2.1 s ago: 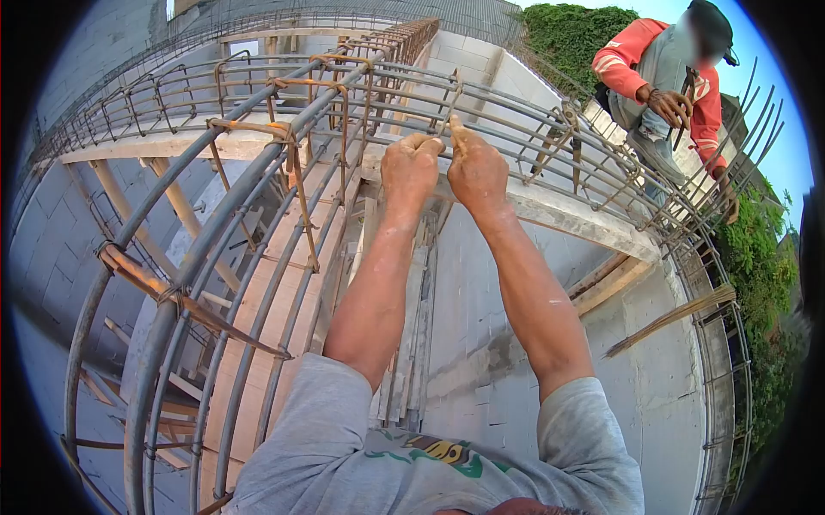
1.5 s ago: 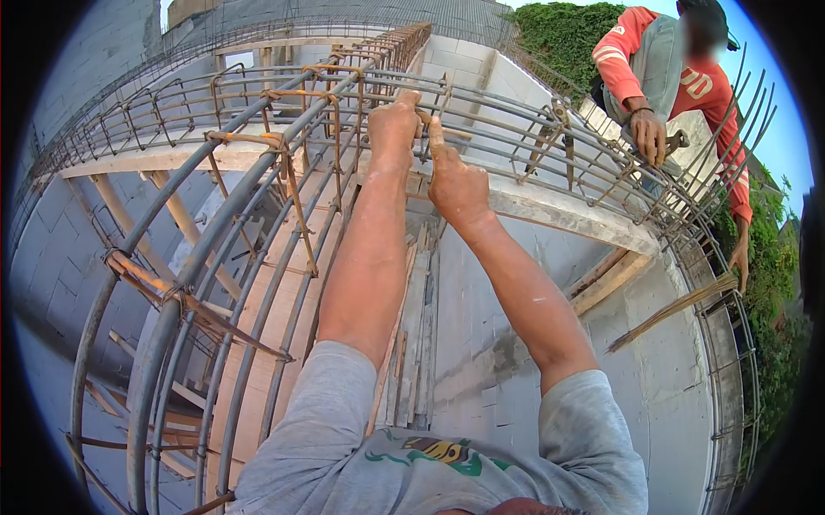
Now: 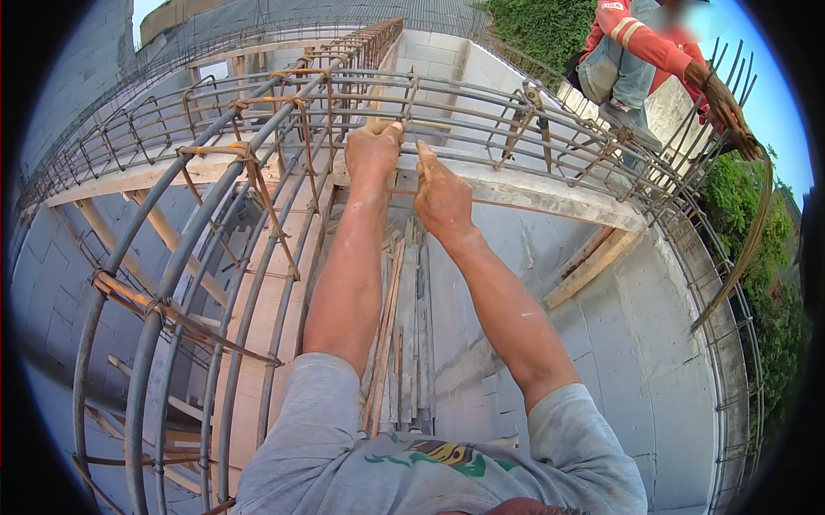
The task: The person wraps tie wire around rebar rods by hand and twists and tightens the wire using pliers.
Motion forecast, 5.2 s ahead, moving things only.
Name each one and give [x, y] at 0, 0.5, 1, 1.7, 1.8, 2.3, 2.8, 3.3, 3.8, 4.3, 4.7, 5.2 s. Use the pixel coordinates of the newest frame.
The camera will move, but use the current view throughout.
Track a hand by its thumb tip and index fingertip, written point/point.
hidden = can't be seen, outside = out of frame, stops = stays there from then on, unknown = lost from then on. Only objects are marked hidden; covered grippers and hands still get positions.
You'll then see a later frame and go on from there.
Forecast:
metal pliers with brown handles: [531, 115] [531, 115] [531, 115] [549, 96] [578, 70] [579, 295] [472, 376] [509, 252] [453, 164] [443, 185] [431, 192] [435, 193]
thin tie wire: [407, 135] [398, 158] [407, 184] [403, 157] [399, 159] [408, 136] [405, 143] [405, 146] [406, 134] [406, 132] hidden hidden
left hand: [396, 125]/[396, 128] [406, 124]/[400, 129] [411, 123]/[399, 130] [402, 120]/[416, 138] [397, 122]/[417, 133] [405, 121]/[424, 116] [402, 132]/[417, 128] [403, 133]/[403, 133] [404, 134]/[404, 138] [403, 133]/[406, 148] [427, 136]/[439, 135] [431, 136]/[431, 151]
right hand: [423, 171]/[422, 142] [397, 191]/[399, 172] [422, 181]/[421, 178] [556, 76]/[561, 81] [594, 47]/[599, 61] [594, 256]/[579, 248] [490, 399]/[444, 399] [500, 287]/[494, 266] [469, 201]/[471, 158] [432, 201]/[441, 200] [436, 187]/[413, 217] [438, 241]/[429, 247]

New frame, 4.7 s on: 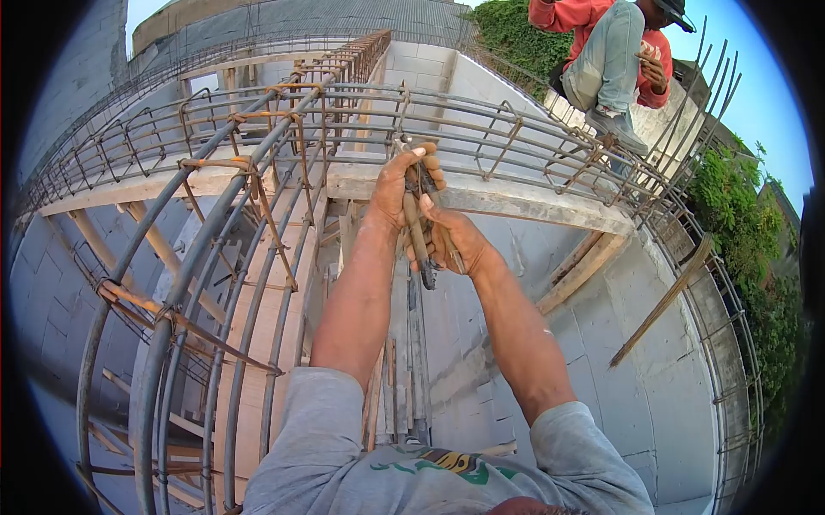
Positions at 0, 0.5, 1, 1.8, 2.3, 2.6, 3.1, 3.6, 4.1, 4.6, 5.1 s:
metal pliers with brown handles: [423, 203] [427, 205] [425, 209] [438, 191] [435, 186] [429, 201] [434, 193] [419, 204] [422, 199] [422, 202] [429, 210]
left hand: [418, 149]/[430, 147] [422, 149]/[422, 164] [423, 146]/[429, 173] [428, 144]/[439, 162] [437, 141]/[442, 169] [415, 148]/[433, 153] [426, 140]/[428, 161] [417, 147]/[434, 156] [404, 137]/[424, 149] [411, 141]/[418, 152] [413, 143]/[435, 152]
right hand: [428, 198]/[407, 228] [431, 251]/[423, 257] [412, 259]/[433, 254] [442, 254]/[473, 227] [450, 238]/[462, 235] [431, 243]/[429, 254] [444, 234]/[462, 226] [423, 236]/[420, 253] [437, 237]/[419, 247] [421, 252]/[444, 235] [435, 236]/[414, 254]

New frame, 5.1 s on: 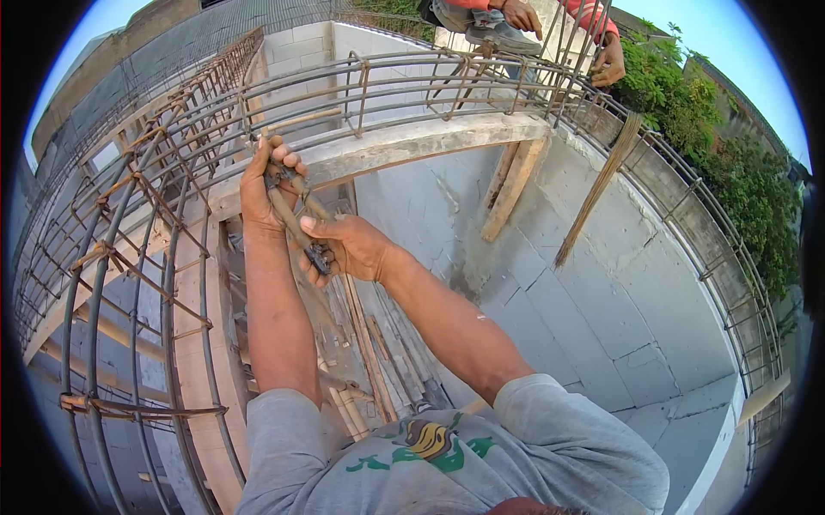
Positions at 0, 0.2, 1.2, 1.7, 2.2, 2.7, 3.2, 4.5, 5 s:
metal pliers with brown handles: [289, 197] [298, 195] [293, 197] [291, 196] [289, 200] [332, 217] [353, 222] [481, 9] [423, 70]
thin tie wire: hidden hidden hidden hidden hidden [311, 171] [324, 178] [350, 88] [350, 91]
left hand: [255, 138]/[279, 137] [275, 133]/[283, 153] [263, 142]/[277, 152] [271, 136]/[276, 150] [249, 151]/[275, 149] [307, 169]/[315, 175] [325, 183]/[322, 185] [348, 89]/[348, 94] [343, 84]/[346, 90]
right hand: [307, 220]/[300, 245] [312, 240]/[331, 216] [305, 235]/[304, 248] [301, 245]/[319, 227] [296, 244]/[292, 258] [328, 248]/[329, 247] [354, 247]/[351, 230] outside [402, 41]/[418, 36]

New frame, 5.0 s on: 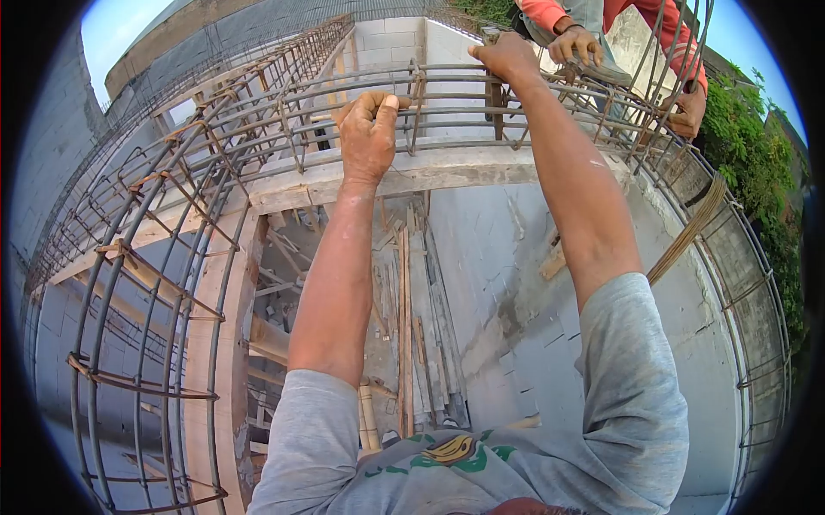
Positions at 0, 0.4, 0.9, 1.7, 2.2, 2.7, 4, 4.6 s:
metal pliers with brown handles: [495, 88] [459, 83] stops
thin tie wire: [401, 106] [399, 101] [381, 120] [444, 106] [440, 109] [461, 119] [410, 112] [396, 123]
left hand: [392, 98]/[398, 103] [391, 96]/[401, 101] [376, 83]/[390, 87] [438, 136]/[434, 124] [451, 134]/[437, 122] [442, 127]/[448, 130] [385, 92]/[408, 94] [377, 109]/[375, 92]
right hand: [472, 51]/[493, 48] [448, 69]/[463, 65] [377, 130]/[381, 128] [483, 106]/[479, 101] [461, 93]/[462, 98] [480, 87]/[479, 95] [434, 154]/[418, 103] [416, 153]/[409, 106]

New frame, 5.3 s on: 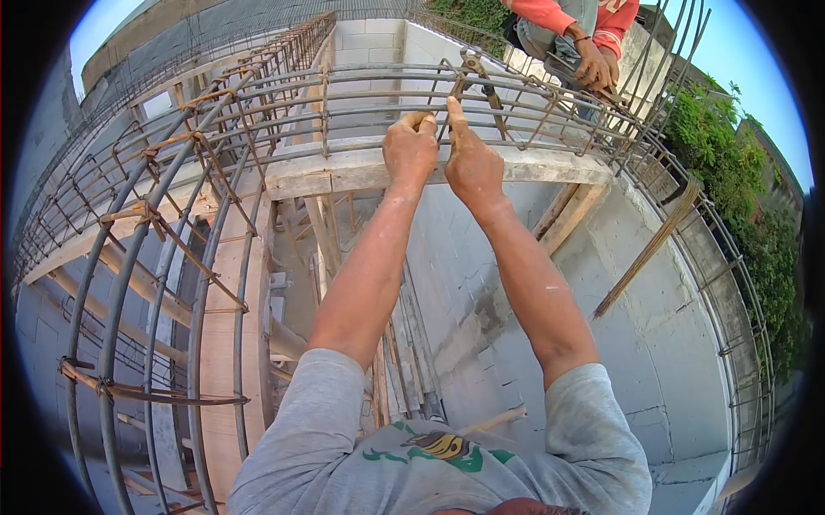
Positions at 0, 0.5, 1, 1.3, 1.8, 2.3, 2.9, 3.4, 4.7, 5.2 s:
metal pliers with brown handles: [476, 85] [476, 85] [476, 85] [476, 85] [476, 85] [476, 85] [476, 85] [491, 53] [504, 305] [499, 176]
left hand: [431, 119]/[431, 120] [443, 110]/[449, 117] [428, 100]/[428, 109] [423, 118]/[423, 127] [436, 117]/[448, 127] [420, 119]/[430, 128] [434, 110]/[447, 136] [435, 111]/[469, 117] [450, 113]/[458, 132] [442, 116]/[458, 130]
right hand: [451, 138]/[451, 110] [456, 142]/[452, 135] [448, 115]/[455, 130] [458, 111]/[451, 115] [459, 127]/[463, 120] [460, 113]/[448, 118] [495, 85]/[503, 85] [502, 29]/[509, 38] [499, 354]/[490, 315] [506, 203]/[508, 166]

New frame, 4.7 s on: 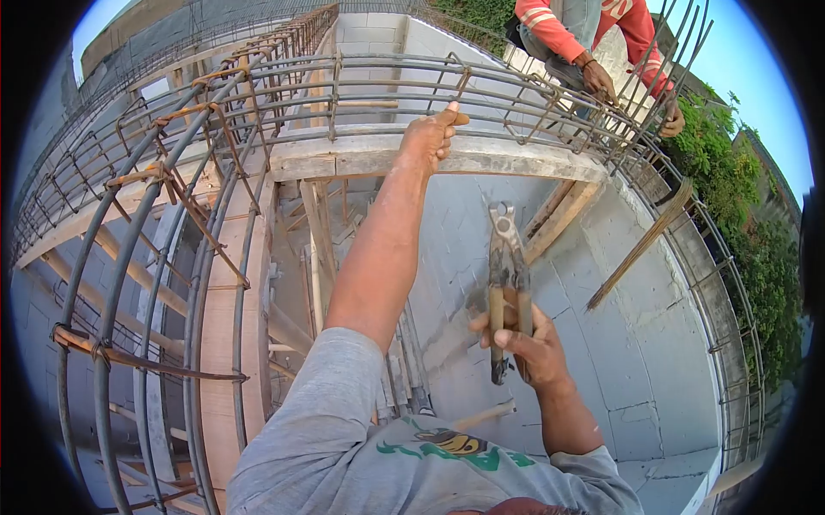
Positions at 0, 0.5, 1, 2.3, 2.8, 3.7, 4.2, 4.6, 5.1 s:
metal pliers with brown handles: [508, 283] [503, 164] [498, 160] [483, 176] [502, 167] [503, 165] [495, 175] [491, 172] [476, 180]
left hand: [456, 103]/[462, 122] [448, 107]/[463, 121] [447, 114]/[455, 129] [476, 117]/[485, 137] [489, 117]/[497, 130] [493, 123]/[502, 135] [475, 119]/[494, 136] [482, 126]/[489, 140] [473, 132]/[482, 143]
right hand: [501, 333]/[491, 297] [508, 191]/[510, 157] [496, 185]/[502, 168] [483, 221]/[471, 213] [509, 207]/[533, 187] [504, 212]/[537, 184] [493, 203]/[489, 220] [484, 214]/[514, 196] [470, 208]/[467, 221]

